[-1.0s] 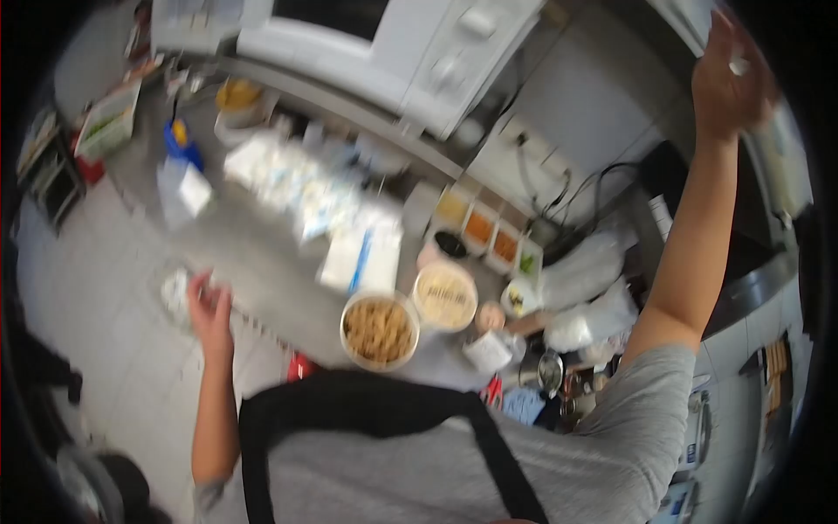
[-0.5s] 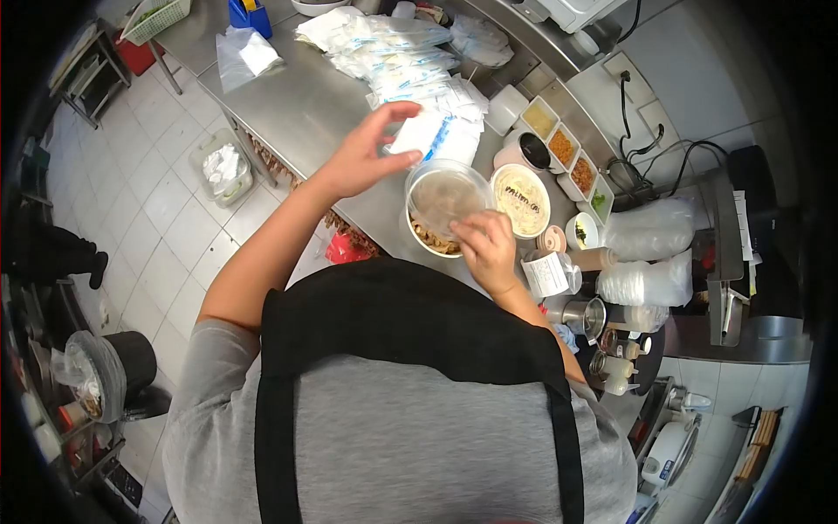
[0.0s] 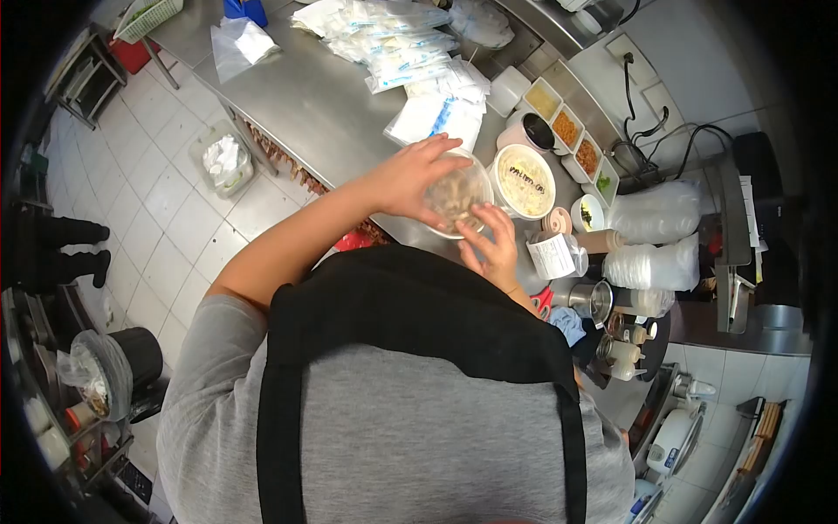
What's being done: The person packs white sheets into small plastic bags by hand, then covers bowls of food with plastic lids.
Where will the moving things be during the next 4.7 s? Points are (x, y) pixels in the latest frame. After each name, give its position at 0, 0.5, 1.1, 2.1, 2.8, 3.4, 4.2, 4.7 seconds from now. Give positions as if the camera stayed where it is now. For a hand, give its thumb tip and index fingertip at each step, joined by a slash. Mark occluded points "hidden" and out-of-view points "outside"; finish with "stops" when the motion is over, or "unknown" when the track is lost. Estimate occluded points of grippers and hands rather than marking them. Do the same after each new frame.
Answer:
clear round plastic lid: (453, 194) (457, 182) (454, 209) (452, 227) (456, 211) stops
white paper bowl of brown food: (452, 198) (452, 198) (454, 210) (451, 226) (454, 213) stops
left hand: (440, 223)/(469, 161) (441, 211)/(469, 153) (434, 238)/(474, 171) (457, 183)/(471, 184) (437, 182)/(460, 166) (448, 217)/(426, 180) (211, 82)/(209, 78) (255, 14)/(261, 13)
right hand: (466, 240)/(461, 227) (484, 208)/(500, 187) (492, 213)/(487, 210) (472, 215)/(505, 211) (479, 234)/(535, 219) (663, 407)/(666, 404) (415, 158)/(406, 143) outside

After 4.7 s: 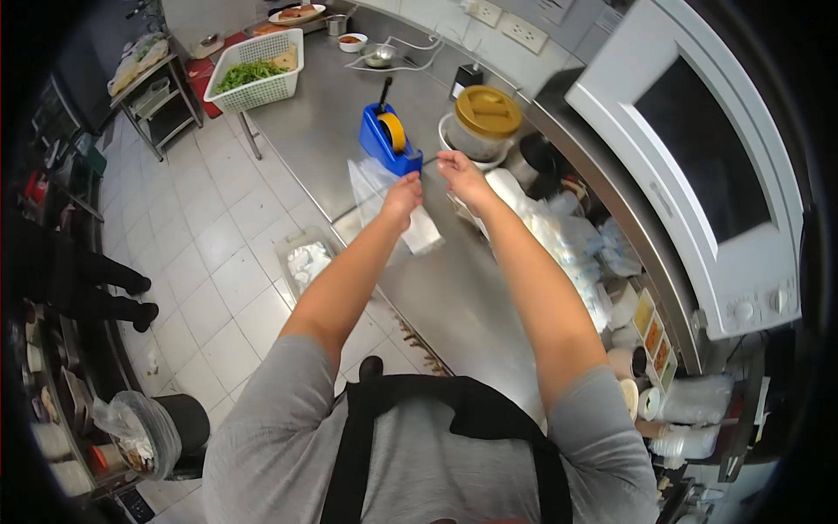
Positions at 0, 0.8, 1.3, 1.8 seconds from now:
strip of clear tape: (428, 162) (447, 201) (465, 311) (605, 430)
left hand: (418, 180)/(421, 175) (393, 152)/(416, 174) (415, 171)/(404, 177) (585, 342)/(577, 307)
right hand: (437, 165)/(438, 158) (447, 200)/(469, 173) (468, 314)/(478, 299) (615, 451)/(630, 434)

